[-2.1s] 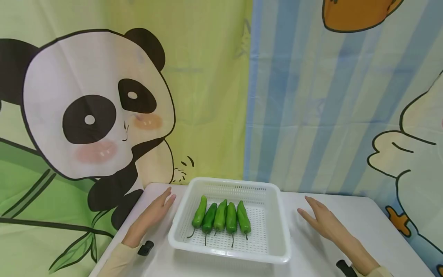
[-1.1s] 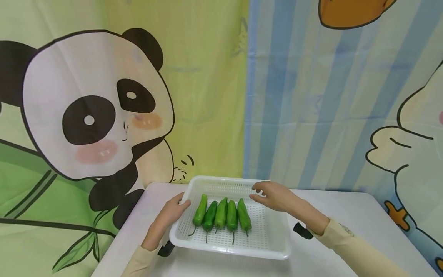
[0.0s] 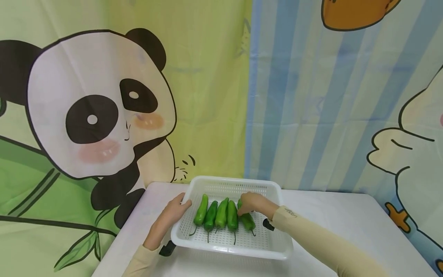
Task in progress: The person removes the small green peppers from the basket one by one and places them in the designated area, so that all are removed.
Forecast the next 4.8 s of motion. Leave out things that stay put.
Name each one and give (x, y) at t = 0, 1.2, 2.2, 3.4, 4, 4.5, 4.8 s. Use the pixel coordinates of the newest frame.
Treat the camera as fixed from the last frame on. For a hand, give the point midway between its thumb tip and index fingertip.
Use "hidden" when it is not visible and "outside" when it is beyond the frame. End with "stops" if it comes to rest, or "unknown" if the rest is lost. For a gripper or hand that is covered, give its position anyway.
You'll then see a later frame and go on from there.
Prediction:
small green pepper: (246, 217) (244, 204) (275, 195) (302, 214) (304, 221) stops
right hand: (240, 214) (240, 200) (274, 193) (301, 211) (303, 218) (298, 218) (296, 217)

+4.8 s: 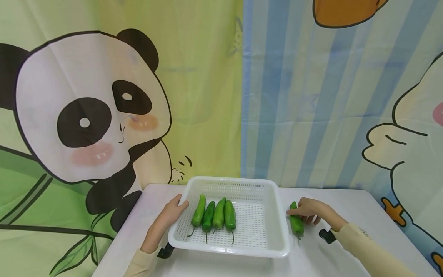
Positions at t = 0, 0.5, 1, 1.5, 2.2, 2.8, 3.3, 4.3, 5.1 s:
right hand: (293, 215) (294, 213) (292, 205) (279, 198) (246, 198) (234, 210) (228, 212) (232, 214) (232, 210)

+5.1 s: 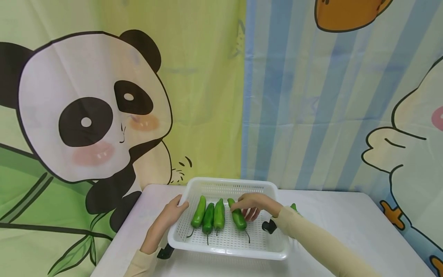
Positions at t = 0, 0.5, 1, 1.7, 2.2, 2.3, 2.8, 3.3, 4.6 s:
small green pepper: (237, 215) (246, 209) (257, 204) (282, 202) (304, 209) (307, 211) (311, 223) (308, 225) (311, 221)
right hand: (232, 211) (240, 204) (251, 199) (278, 197) (301, 202) (304, 204) (307, 215) (307, 217) (296, 196)

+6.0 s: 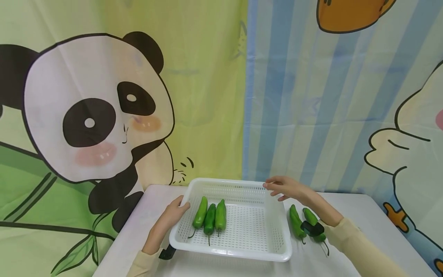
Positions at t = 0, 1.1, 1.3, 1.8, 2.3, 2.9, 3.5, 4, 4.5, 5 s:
small green pepper: (221, 215) (221, 215) (221, 215) (220, 219) (220, 220) (223, 216) (232, 209) (241, 208) (250, 207) (256, 206)
right hand: (264, 185) (230, 197) (224, 207) (216, 219) (217, 219) (222, 214) (230, 206) (239, 204) (249, 203) (255, 202)

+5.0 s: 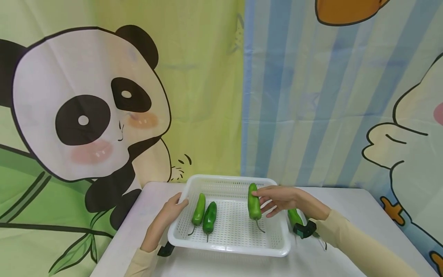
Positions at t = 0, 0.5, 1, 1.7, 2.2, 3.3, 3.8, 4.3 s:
small green pepper: (254, 202) (261, 201) (272, 203) (291, 205) (310, 204) (325, 221) (324, 220) (323, 216)
right hand: (254, 199) (259, 198) (270, 199) (290, 200) (309, 200) (325, 217) (323, 216) (323, 212)

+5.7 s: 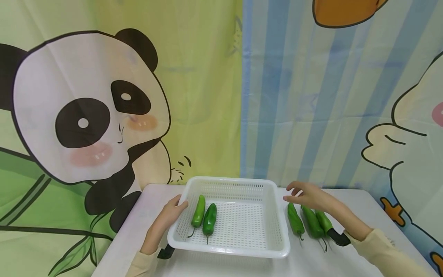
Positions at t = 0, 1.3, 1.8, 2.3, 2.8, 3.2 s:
right hand: (285, 198) (237, 212) (219, 213) (213, 216) (210, 219) (211, 222)

